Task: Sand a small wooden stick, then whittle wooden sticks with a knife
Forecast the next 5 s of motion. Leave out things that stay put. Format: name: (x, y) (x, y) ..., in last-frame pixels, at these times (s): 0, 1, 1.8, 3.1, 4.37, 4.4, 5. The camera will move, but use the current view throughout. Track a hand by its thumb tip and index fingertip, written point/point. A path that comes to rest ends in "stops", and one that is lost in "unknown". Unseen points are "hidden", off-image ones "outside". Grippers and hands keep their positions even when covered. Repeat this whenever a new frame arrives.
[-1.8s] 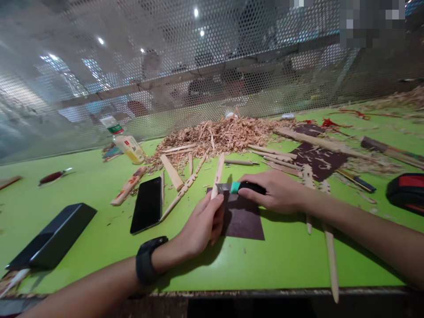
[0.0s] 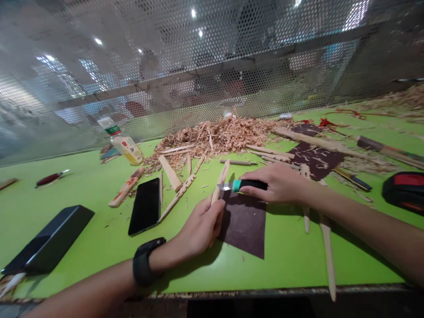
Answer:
black and teal utility knife: (243, 185) (240, 193) (240, 187) (241, 193) (248, 171) (246, 176) (240, 185)
left hand: (230, 198)/(218, 214) (229, 197)/(226, 211) (228, 196)/(220, 212) (229, 197)/(224, 212) (227, 192)/(217, 209) (227, 193)/(218, 210) (226, 191)/(214, 210)
right hand: (240, 191)/(237, 188) (236, 197)/(235, 199) (237, 191)/(234, 190) (237, 200)/(231, 197) (241, 178)/(239, 178) (240, 181)/(238, 180) (236, 190)/(235, 186)

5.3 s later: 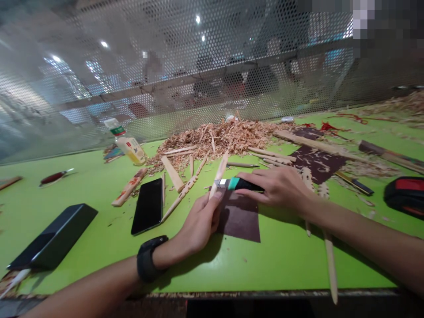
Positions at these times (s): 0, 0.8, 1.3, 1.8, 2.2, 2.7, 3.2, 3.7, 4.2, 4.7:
pointed wooden stick: (217, 182) (227, 198) (207, 196) (215, 188) stops
black and teal utility knife: (240, 184) (258, 158) (246, 173) (240, 189) (240, 195) (238, 192) (239, 199) (238, 187) (238, 197) (239, 189)
dark sandpaper square: (236, 214) (237, 213) (237, 213) (237, 213) (237, 213) (235, 211) (233, 210) (231, 207) stops
left hand: (227, 190)/(216, 208) (236, 203)/(227, 219) (233, 192)/(233, 195) (231, 195)/(218, 203) (237, 194)/(224, 207) (228, 186)/(218, 208) (233, 192)/(223, 210) (228, 186)/(221, 204) (231, 193)/(230, 205) (230, 192)/(228, 203)
right hand: (238, 193)/(236, 178) (243, 168)/(245, 165) (233, 191)/(234, 188) (236, 196)/(232, 194) (236, 204)/(232, 204) (232, 201)/(231, 196) (233, 206)/(225, 203) (235, 195)/(231, 186) (233, 203)/(227, 201) (235, 196)/(230, 192)

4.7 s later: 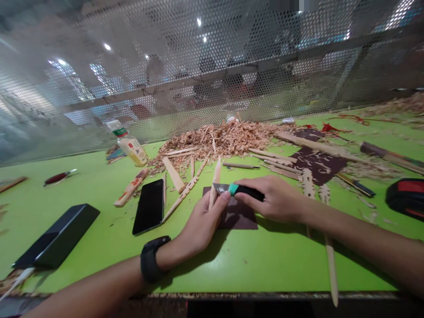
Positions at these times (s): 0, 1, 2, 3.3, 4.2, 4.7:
black and teal utility knife: (240, 190) (241, 199) (241, 192) (241, 186) (242, 193) (240, 200)
left hand: (230, 193)/(229, 204) (229, 197)/(228, 208) (230, 192)/(225, 208) (228, 192)/(232, 198) (226, 192)/(226, 202) (220, 198)/(227, 198)
right hand: (236, 197)/(231, 193) (236, 204)/(230, 203) (238, 197)/(231, 185) (238, 192)/(234, 188) (237, 196)/(234, 197) (235, 203)/(229, 204)

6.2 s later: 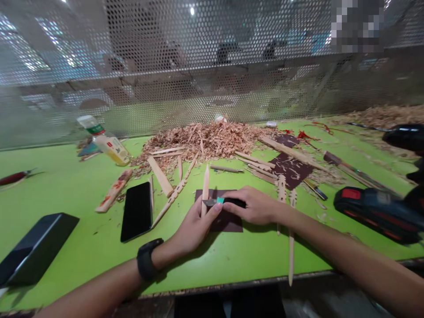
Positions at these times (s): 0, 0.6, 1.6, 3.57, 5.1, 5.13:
black and teal utility knife: (226, 202) (226, 197) (253, 159) (227, 200) (237, 181) (236, 182)
dark sandpaper square: (219, 211) (219, 211) (219, 214) (219, 219) (222, 224) (221, 224)
left hand: (224, 203)/(222, 203) (220, 197)/(223, 202) (215, 199)/(209, 214) (216, 200)/(222, 198) (218, 206)/(215, 213) (218, 206)/(215, 213)
right hand: (221, 208)/(214, 205) (221, 206)/(219, 196) (249, 161)/(245, 163) (223, 206)/(223, 205) (231, 184)/(229, 183) (231, 186)/(228, 184)

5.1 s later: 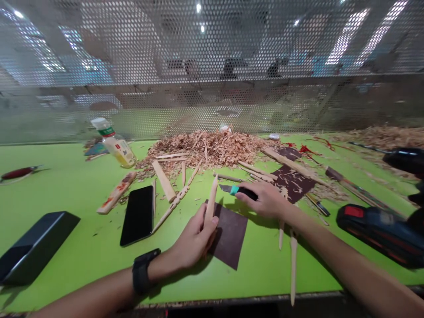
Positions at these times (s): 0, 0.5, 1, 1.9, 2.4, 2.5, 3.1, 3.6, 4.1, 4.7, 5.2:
black and teal utility knife: (239, 191) (232, 204) (231, 207) (252, 177) (230, 209) (230, 210) (243, 182) (236, 199) (232, 211) (247, 181) (235, 207)
left hand: (221, 215)/(217, 221) (222, 216)/(222, 221) (215, 211)/(216, 222) (219, 222)/(223, 218) (223, 218)/(223, 211) (223, 219)/(224, 210) (223, 233)/(220, 228) (222, 217)/(223, 220) (221, 214)/(221, 214) (219, 215)/(216, 225) (220, 216)/(219, 216)
right hand: (234, 194)/(231, 193) (228, 209)/(227, 205) (226, 213)/(227, 211) (244, 178)/(243, 177) (225, 214)/(226, 213) (225, 214)/(226, 215) (237, 190)/(233, 189) (231, 205)/(230, 203) (227, 216)/(226, 213) (240, 188)/(237, 184) (230, 213)/(229, 210)

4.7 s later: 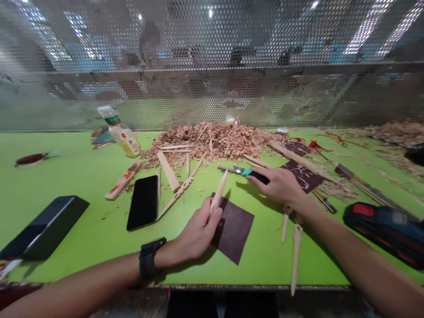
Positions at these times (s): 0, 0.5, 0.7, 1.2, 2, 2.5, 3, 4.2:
pointed wooden stick: (217, 197) (215, 194) (217, 195) (218, 198) (214, 199) (216, 197) (215, 198) (221, 205)
black and teal utility knife: (252, 174) (238, 199) (236, 203) (253, 178) (235, 201) (237, 197) (237, 194) (252, 176)
dark sandpaper square: (230, 227) (230, 227) (230, 227) (230, 227) (230, 227) (230, 227) (230, 227) (234, 243)
left hand: (222, 206)/(219, 216) (223, 207)/(222, 207) (227, 209)/(227, 210) (227, 212)/(224, 218) (224, 216)/(226, 212) (225, 209)/(222, 219) (223, 213)/(219, 221) (229, 216)/(220, 228)
right hand: (244, 180)/(241, 177) (233, 204)/(232, 202) (233, 206)/(231, 205) (245, 181)/(242, 178) (233, 205)/(228, 200) (233, 202)/(230, 200) (238, 196)/(233, 192) (246, 177)/(246, 177)

